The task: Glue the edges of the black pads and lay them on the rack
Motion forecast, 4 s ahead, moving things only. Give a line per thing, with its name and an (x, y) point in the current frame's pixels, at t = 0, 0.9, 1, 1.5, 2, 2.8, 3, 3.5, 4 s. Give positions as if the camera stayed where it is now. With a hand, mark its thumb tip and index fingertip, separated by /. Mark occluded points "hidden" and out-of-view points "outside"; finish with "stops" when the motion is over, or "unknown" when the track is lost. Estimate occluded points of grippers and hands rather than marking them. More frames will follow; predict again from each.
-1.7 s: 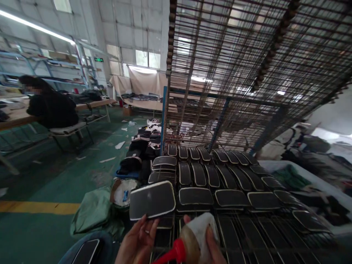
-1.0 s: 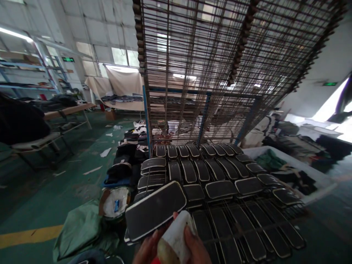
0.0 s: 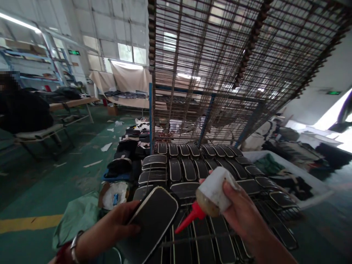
glue bottle with red nozzle: (212, 194) (216, 189) (216, 189) (215, 188) (208, 200) (198, 223) (195, 233) (195, 230) (181, 197)
black pad with white edge: (150, 224) (145, 242) (145, 240) (149, 237) (149, 236) (140, 242) (137, 241) (132, 228) (142, 234)
left hand: (145, 231)/(158, 213) (138, 253)/(156, 226) (139, 253)/(157, 226) (144, 246)/(159, 221) (147, 237)/(158, 218) (141, 220)/(149, 207) (139, 217)/(145, 205) (127, 209)/(129, 202) (135, 223)/(139, 208)
right hand: (224, 183)/(214, 175) (227, 182)/(220, 166) (226, 181)/(221, 167) (225, 180)/(221, 174) (217, 191)/(214, 184) (207, 219)/(205, 198) (204, 229)/(202, 203) (206, 230)/(201, 205) (190, 189)/(188, 186)

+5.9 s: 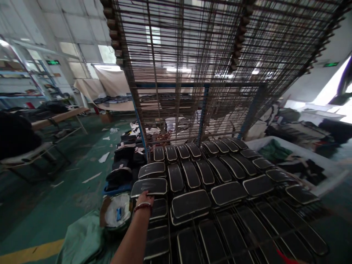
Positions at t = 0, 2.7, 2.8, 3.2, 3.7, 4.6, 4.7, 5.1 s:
glue bottle with red nozzle: hidden hidden hidden (184, 235) (243, 255) outside outside outside

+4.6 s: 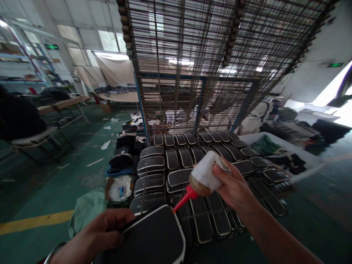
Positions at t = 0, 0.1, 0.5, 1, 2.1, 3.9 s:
glue bottle with red nozzle: (207, 175) (207, 176) (210, 179) (210, 173) (193, 202) (191, 206)
black pad with white edge: (149, 239) (146, 237) (142, 230) (144, 223) (135, 235) (135, 211)
left hand: (128, 242)/(140, 238) (127, 239)/(139, 235) (126, 228)/(136, 221) (130, 227)/(134, 219) (130, 220)/(129, 212) (121, 221)/(116, 212)
right hand: (213, 165)/(209, 159) (214, 165)/(209, 158) (219, 169)/(212, 161) (218, 165)/(215, 163) (202, 192)/(200, 183) (201, 201)/(200, 186)

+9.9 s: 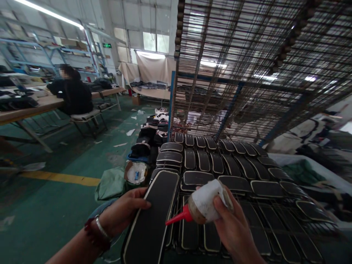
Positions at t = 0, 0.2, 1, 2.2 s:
glue bottle with red nozzle: (207, 202) (206, 207) (205, 217) hidden
black pad with white edge: (153, 217) (153, 217) (149, 202) (162, 208)
left hand: (153, 208)/(161, 195) (153, 205)/(162, 192) (147, 189)/(149, 182) (153, 213)/(161, 196)
right hand: (216, 196)/(213, 185) (216, 203)/(212, 187) (215, 216)/(212, 196) unknown

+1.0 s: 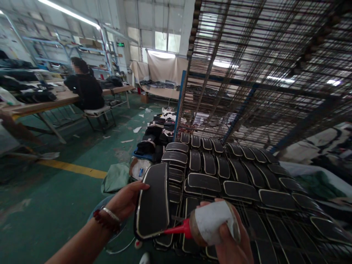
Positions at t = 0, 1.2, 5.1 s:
black pad with white edge: (153, 201) (166, 209) (171, 171)
left hand: (153, 188)/(155, 181) (158, 213)/(167, 196) unknown

